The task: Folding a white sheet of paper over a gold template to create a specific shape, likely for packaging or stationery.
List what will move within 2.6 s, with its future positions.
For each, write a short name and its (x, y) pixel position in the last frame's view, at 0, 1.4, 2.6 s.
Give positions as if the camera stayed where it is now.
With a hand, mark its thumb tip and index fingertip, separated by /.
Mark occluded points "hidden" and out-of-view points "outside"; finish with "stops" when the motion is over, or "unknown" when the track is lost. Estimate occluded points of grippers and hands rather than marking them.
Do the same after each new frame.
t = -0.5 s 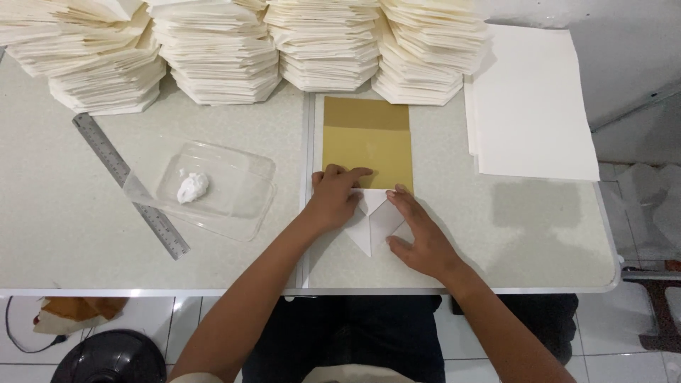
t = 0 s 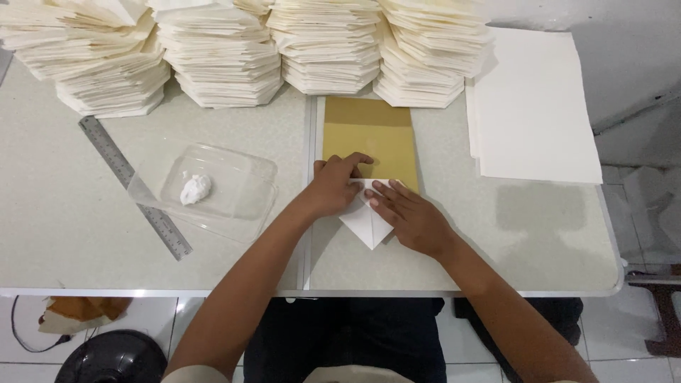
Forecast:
left hand: (358, 186)/(369, 164) (354, 217)/(351, 211) (356, 212)/(355, 211)
right hand: (386, 215)/(367, 202) (373, 220)/(374, 187) (367, 213)/(365, 178)

